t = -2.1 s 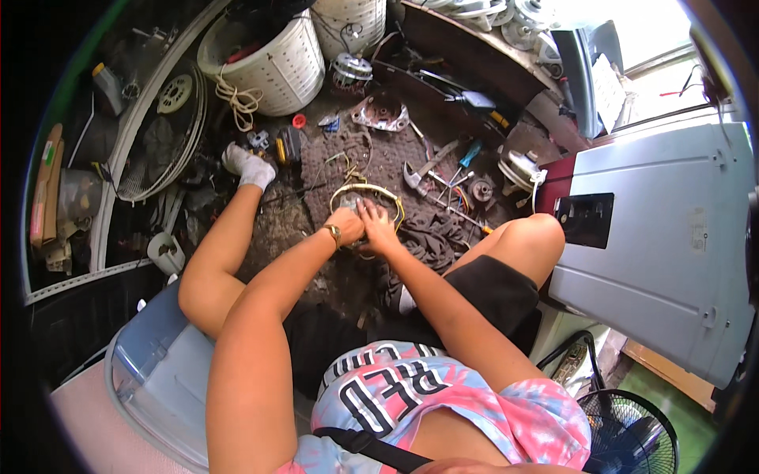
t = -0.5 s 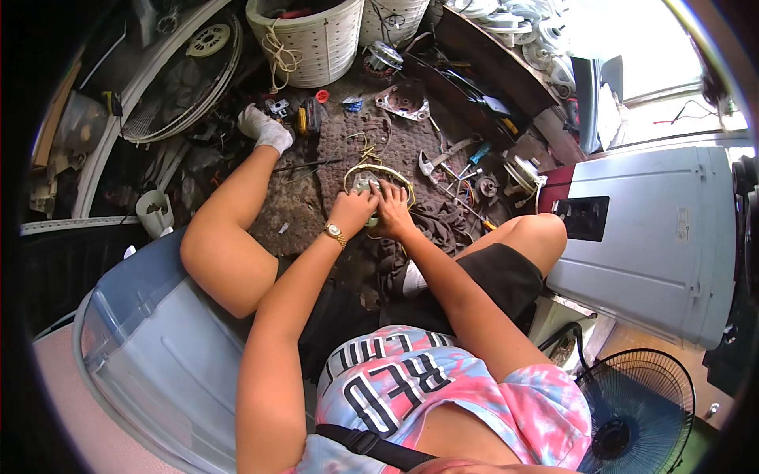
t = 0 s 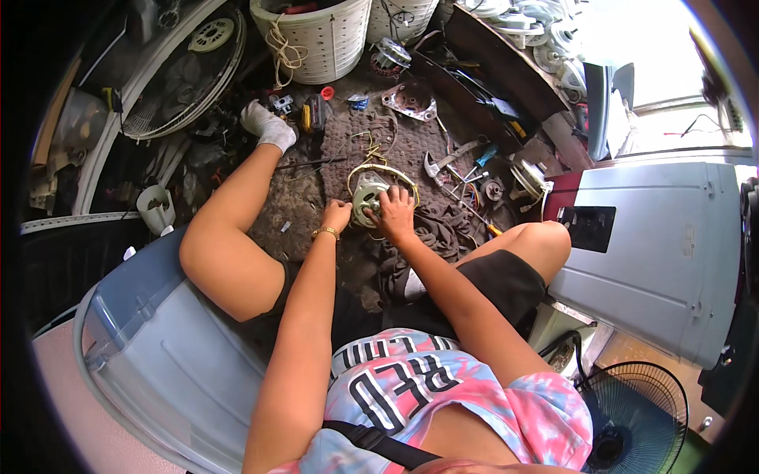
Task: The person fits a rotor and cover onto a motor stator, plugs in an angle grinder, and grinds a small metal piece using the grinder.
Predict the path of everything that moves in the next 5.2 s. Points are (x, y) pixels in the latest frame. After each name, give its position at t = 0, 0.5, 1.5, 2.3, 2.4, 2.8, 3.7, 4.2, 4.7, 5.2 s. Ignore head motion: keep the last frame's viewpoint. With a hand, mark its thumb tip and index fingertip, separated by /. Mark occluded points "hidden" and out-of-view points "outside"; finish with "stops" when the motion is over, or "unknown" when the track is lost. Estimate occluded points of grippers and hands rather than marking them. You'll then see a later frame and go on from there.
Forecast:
round silver motor cover: (370, 201) (371, 202) (396, 209) (439, 269) (439, 271) (447, 277) (471, 289) (478, 299) (490, 318) (501, 329)
cylindrical rotor with shaft: hidden hidden (372, 243) (432, 320) (438, 328) (451, 345) (450, 338) (444, 335) (435, 339) (443, 353)
left hand: (350, 205)/(342, 207) (353, 198)/(347, 197) (350, 198)/(379, 200) (413, 309)/(398, 245) (418, 316)/(398, 249) (424, 328)/(401, 265) (433, 328)/(411, 263) (399, 303)/(411, 257) (384, 289)/(416, 269) (391, 299)/(429, 284)
right hand: (365, 214)/(378, 195) (367, 204)/(381, 211) (420, 197)/(422, 207) (443, 334)/(490, 218) (455, 333)/(494, 219) (469, 342)/(518, 230) (483, 349)/(563, 236) (489, 358)/(577, 235) (493, 378)/(594, 248) (506, 379)/(606, 246)

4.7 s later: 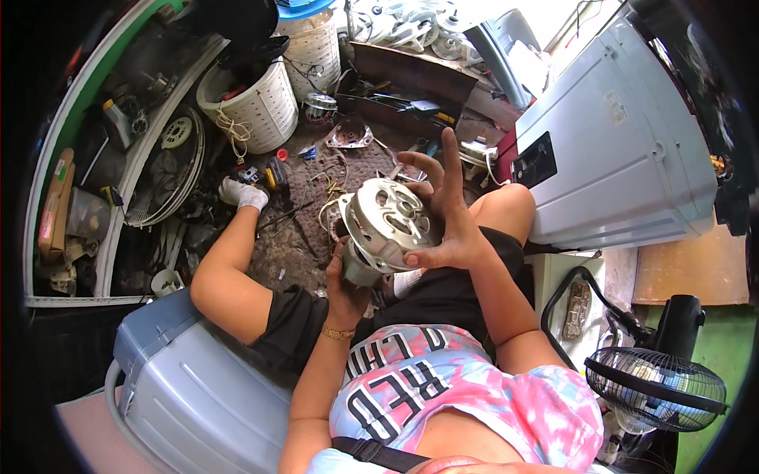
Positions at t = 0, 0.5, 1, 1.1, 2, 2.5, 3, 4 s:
round silver motor cover: (390, 223) (393, 222) (370, 130) (362, 149) (382, 167) stops
cylindrical rotor with shaft: (362, 263) (369, 271) (316, 206) (299, 199) (320, 151) (327, 185) (314, 217) (308, 225)
small metal bushing: hidden hidden hidden hidden (348, 152) (373, 122) (370, 162) (367, 215)
dark gray rag: (393, 214) (393, 214) (393, 214) (393, 214) (393, 214) (393, 214) (407, 231) (378, 229)
left hand: (330, 254)/(358, 237) (335, 258)/(371, 245) (319, 224)/(299, 208) (313, 212)/(292, 199) (327, 171)/(315, 151) (321, 195)/(323, 177) (320, 210)/(307, 217) (376, 209)/(377, 209)
right hand: (407, 266)/(451, 132) (417, 261)/(453, 122) (357, 133)/(398, 101) (357, 150)/(391, 118) (326, 165)/(329, 153) (372, 123)/(373, 120) (418, 217)/(424, 219) (391, 232)/(397, 220)

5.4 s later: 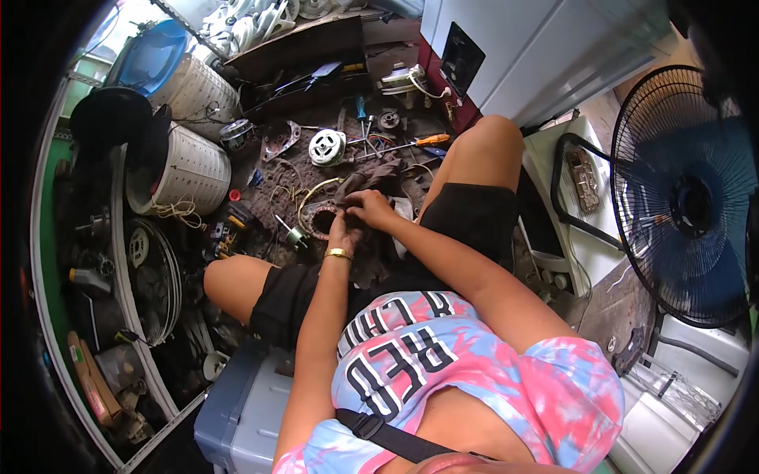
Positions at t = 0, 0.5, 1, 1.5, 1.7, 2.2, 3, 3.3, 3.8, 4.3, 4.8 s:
dark gray rag: (362, 213) (346, 226) (345, 203) (351, 208) (341, 215) (356, 212) hidden hidden hidden hidden hidden
left hand: (336, 207)/(347, 206) (338, 209)/(344, 209) (357, 201)/(350, 193) (363, 209)/(358, 203) (352, 204)/(360, 202) (340, 206)/(347, 203) (279, 191)/(286, 190) (271, 182)/(277, 180) (272, 172)/(280, 171) (274, 162)/(280, 162) (276, 172)/(283, 172)
right hand: (346, 212)/(346, 200) (342, 206)/(347, 205) (354, 196)/(357, 188) (357, 191)/(360, 191) (352, 203)/(354, 196) (349, 202)/(349, 194) (508, 242)/(508, 240) (520, 299)/(524, 306) (541, 308)/(541, 315) (535, 328)/(532, 335) (537, 315)/(534, 319)

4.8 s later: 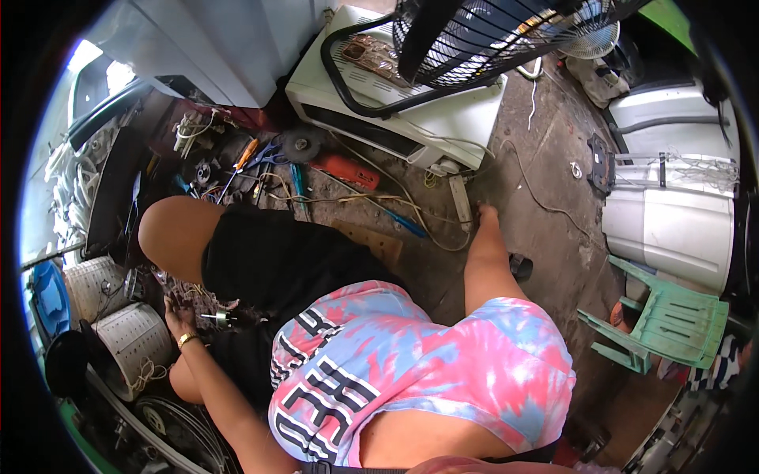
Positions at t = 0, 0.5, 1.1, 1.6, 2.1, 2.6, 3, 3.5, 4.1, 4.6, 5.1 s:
red angle grinder: (336, 164) (336, 164) (336, 164) (336, 164) (336, 164) (336, 164) (336, 164) (336, 164) (336, 164) (320, 156) (225, 167)
white power strip: (460, 201) (460, 201) (417, 217) (421, 210) (406, 212) (406, 217) (382, 233) (382, 233) (382, 233) hidden hidden
black plug with cord: (483, 206) (474, 212) (431, 227) (432, 223) (430, 215) (436, 219) hidden hidden hidden hidden hidden
left hand: (163, 297)/(167, 293) (171, 301)/(174, 296) (177, 300)/(180, 295) (180, 299)/(183, 294) (180, 301)/(183, 295) (183, 294)/(186, 288) (181, 298)/(185, 293) (181, 299)/(183, 294) (177, 303)/(180, 298) (168, 330)/(176, 326) (165, 336)/(171, 332)
right hand: (472, 204)/(473, 210) (468, 206)/(470, 209) (412, 228)/(429, 223) (418, 227)/(436, 229) (426, 221)/(434, 220) (439, 201)/(435, 205) (431, 214)/(437, 215) (431, 208)/(431, 205) (429, 208)/(430, 201) (337, 177)/(343, 149) (234, 184)/(222, 156)

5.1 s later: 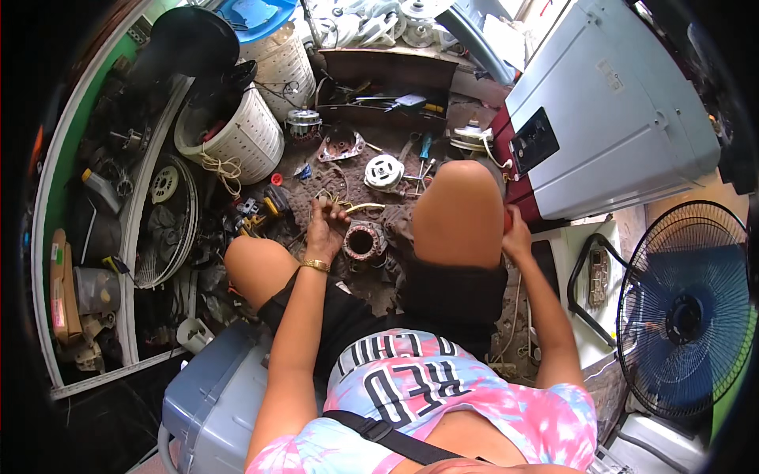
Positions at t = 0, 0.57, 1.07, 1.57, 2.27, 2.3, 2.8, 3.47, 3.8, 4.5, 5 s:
red angle grinder: (508, 220) (368, 79) (379, 120) (414, 113) (432, 119) (433, 119) (436, 122) (418, 139) (416, 145) stops
small metal bushing: hidden hidden (363, 183) (377, 186) (395, 190) (396, 191) (343, 157) (358, 137) (368, 132) (367, 136) (373, 141)
left hand: (316, 198)/(328, 207) (364, 149)/(375, 153) (368, 180)/(367, 182) (368, 194)/(376, 191) (404, 192)/(403, 193) (407, 192)/(406, 193) (354, 158)/(348, 156) (346, 132)/(359, 140) (355, 126)/(371, 134) (359, 128)/(378, 131) (361, 128)/(378, 132)
right hand: (491, 230)/(507, 209) (384, 88)/(366, 88) (372, 126)/(383, 118) (410, 107)/(416, 105) (422, 111)/(431, 110) (422, 111)/(432, 109) (422, 132)/(433, 123) (411, 159)/(416, 147) (409, 166)/(413, 152) stops

